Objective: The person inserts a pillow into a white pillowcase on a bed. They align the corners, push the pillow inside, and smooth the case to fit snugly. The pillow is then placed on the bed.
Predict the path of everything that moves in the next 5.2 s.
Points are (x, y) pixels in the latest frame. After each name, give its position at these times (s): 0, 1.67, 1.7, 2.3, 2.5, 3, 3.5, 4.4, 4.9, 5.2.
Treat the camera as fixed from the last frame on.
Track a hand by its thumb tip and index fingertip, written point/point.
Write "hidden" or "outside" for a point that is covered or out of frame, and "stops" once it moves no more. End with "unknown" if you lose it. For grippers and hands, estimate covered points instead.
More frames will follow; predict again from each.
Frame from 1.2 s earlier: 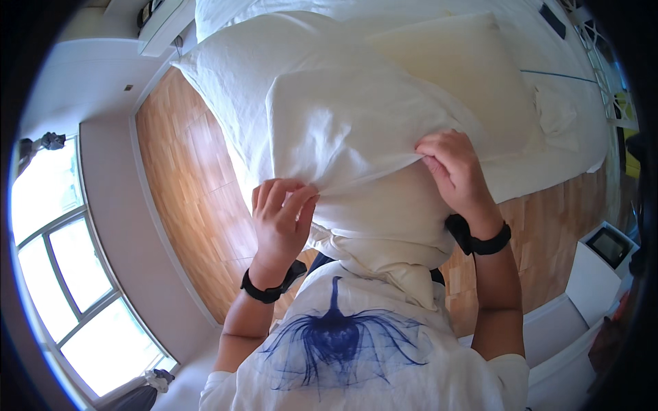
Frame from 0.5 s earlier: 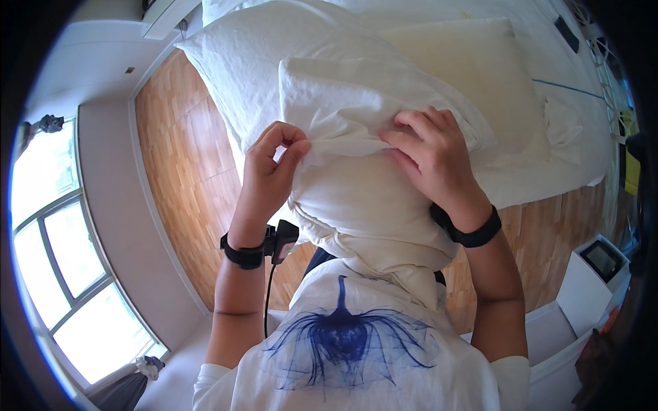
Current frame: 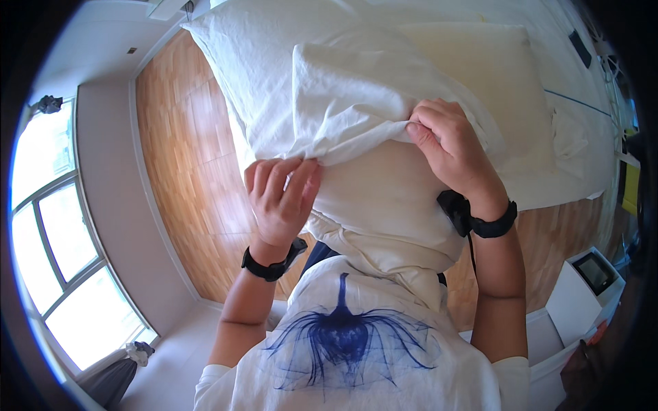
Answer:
white pillowcase: (329, 87) (315, 96) (315, 96) (314, 98) (314, 100) (309, 108) (310, 106) (344, 89) (348, 97) (342, 116)
cream pillow insert: (375, 190) (359, 196) (359, 196) (353, 199) (345, 200) (337, 205) (328, 209) (405, 206) (418, 199) (447, 209)
left hand: (312, 169)/(313, 160) (310, 174)/(302, 161) (310, 175)/(303, 158) (265, 167)/(263, 148) (266, 162)/(261, 146) (319, 194)/(303, 192) (294, 183)/(286, 182) (335, 182)/(331, 178) (340, 209)/(332, 211) (340, 249)/(333, 262)
right hand: (408, 128)/(421, 134) (379, 147)/(372, 136) (382, 142)/(374, 131) (374, 101)/(371, 96) (358, 155)/(356, 146) (336, 176)/(339, 170) (348, 178)/(340, 170) (435, 279)/(442, 252) (407, 231)/(413, 216) (351, 184)/(354, 161)

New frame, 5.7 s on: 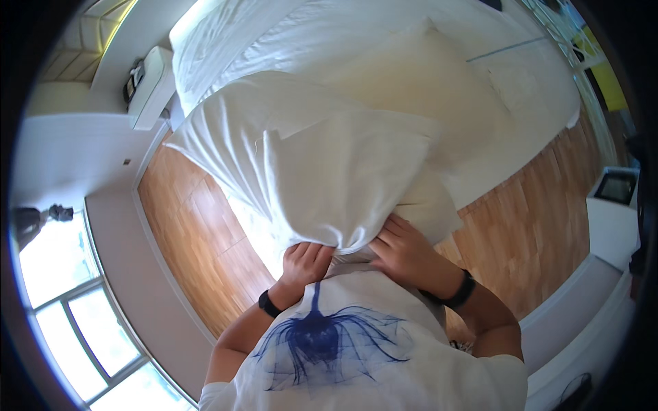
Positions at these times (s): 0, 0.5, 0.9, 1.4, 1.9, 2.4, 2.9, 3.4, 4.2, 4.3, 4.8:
white pillowcase: (314, 159) (330, 156) (336, 151) (307, 110) (297, 90) (295, 74) (257, 101) (260, 129) (252, 115) (255, 115) (266, 132)
cream pillow insert: (411, 200) (405, 207) (410, 205) (364, 178) (318, 176) (288, 171) (288, 192) (303, 196) (281, 187) (275, 193) (276, 199)
left hand: (326, 248)/(330, 246) (349, 239)/(363, 227) (361, 222)/(377, 198) (282, 171)/(289, 133) (263, 136)/(277, 120) (248, 121)/(251, 107) (256, 207)/(258, 182) (277, 227)/(254, 221) (230, 164)/(222, 169) (221, 163)/(218, 166) (217, 187)/(205, 186)
right hand: (374, 252)/(363, 234) (412, 232)/(448, 198) (428, 222)/(439, 197) (399, 210)/(430, 154) (358, 216)/(382, 161) (296, 211)/(293, 156) (266, 159)/(260, 143) (319, 126)/(314, 112) (326, 131)/(327, 121) (317, 154)/(318, 140) (334, 141)/(340, 139)

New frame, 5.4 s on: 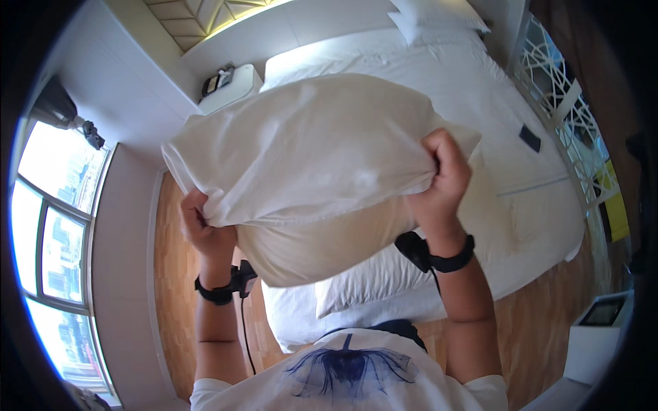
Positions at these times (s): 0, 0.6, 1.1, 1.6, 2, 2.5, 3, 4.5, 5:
white pillowcase: (308, 149) (296, 165) (236, 188) (355, 201) (397, 203) (385, 212) (398, 212) (369, 212) (375, 216)
cream pillow insert: (319, 241) (316, 255) (262, 297) (345, 263) (378, 254) (364, 254) (370, 248) (348, 256) (362, 249)
left hand: (223, 195)/(206, 196) (209, 204)/(197, 205) (116, 241)/(99, 234) (296, 206)/(299, 193) (370, 212)/(378, 201) (382, 278)/(406, 253) (376, 280)/(399, 257) (372, 286)/(365, 255) (357, 248)/(356, 230)
right hand: (397, 151)/(423, 157) (401, 161)/(423, 166) (358, 183)/(388, 190) (415, 233)/(421, 234) (429, 237)/(435, 234) (430, 267)/(437, 262) (422, 258)/(426, 256) (398, 226)/(401, 228) (396, 253)/(397, 250)

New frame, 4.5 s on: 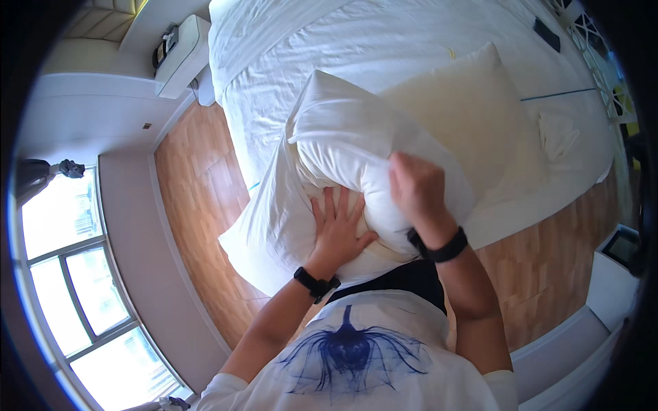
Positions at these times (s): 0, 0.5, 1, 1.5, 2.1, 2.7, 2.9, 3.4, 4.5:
white pillowcase: (344, 154) (355, 157) (372, 181) (359, 222) (340, 244) (342, 241) (344, 240) (334, 230) (342, 223)
cream pillow insert: (334, 211) (344, 208) (354, 206) (354, 238) (339, 271) (346, 268) (344, 267) (336, 267) (339, 250)
left hand: (374, 234)/(360, 196) (340, 202)/(333, 180) (324, 115)/(314, 117) (310, 226)/(299, 199) (323, 238)/(309, 214) (331, 222)/(327, 213) (330, 225)/(325, 218) (311, 243)/(310, 240) (349, 182)/(343, 148)
right hand: (391, 166)/(395, 169) (393, 205)/(393, 202) (389, 261)/(385, 258) (435, 255)/(437, 239) (400, 254)/(396, 255) (366, 209)/(373, 192) (368, 203)/(371, 195) (380, 183)/(380, 181) (372, 178)/(373, 171)

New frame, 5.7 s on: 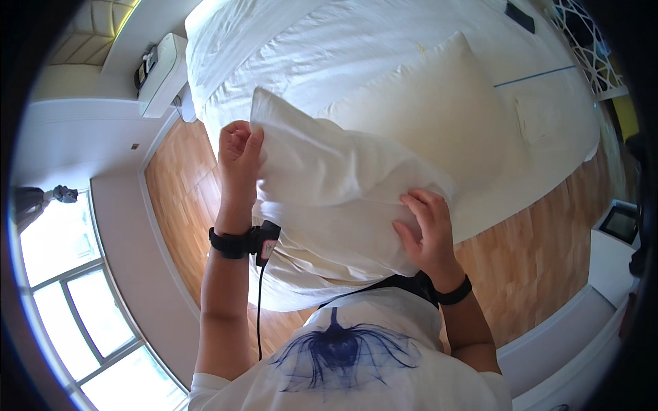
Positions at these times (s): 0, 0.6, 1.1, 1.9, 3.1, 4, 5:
white pillowcase: (344, 200) (353, 193) (341, 188) (350, 194) (356, 203) (342, 182) (332, 183)
cream pillow insert: (334, 226) (336, 217) (326, 217) (338, 214) (353, 213) (337, 197) (328, 193)
left hand: (259, 133)/(251, 124) (302, 215)/(305, 199) (301, 201)/(305, 189) (305, 255)/(304, 244) (341, 184)/(349, 172) (403, 193)/(409, 182) (385, 173)/(385, 169)
right hand: (400, 222)/(403, 202) (376, 278)/(375, 275) (366, 277)/(361, 273) (368, 275)/(365, 271) (427, 207)/(426, 195) (432, 174)/(431, 178) (421, 191)/(416, 181)

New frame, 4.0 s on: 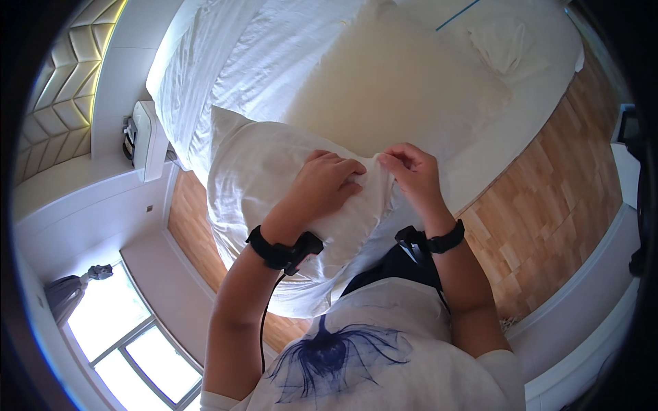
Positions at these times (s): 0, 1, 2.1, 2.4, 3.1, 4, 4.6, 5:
left hand: (356, 187)/(359, 174) (335, 172)/(335, 168) (323, 184)/(322, 179) (327, 204)/(323, 191) (327, 260)/(334, 247) (293, 289)/(295, 281) (247, 243)/(250, 237) (255, 261)/(252, 250)
right hand: (380, 157)/(382, 160) (379, 177)/(371, 168) (382, 186)/(375, 181) (399, 179)/(390, 170) (363, 179)/(363, 165) (361, 197)/(364, 175) (317, 229)/(308, 196) (311, 250)/(293, 219)

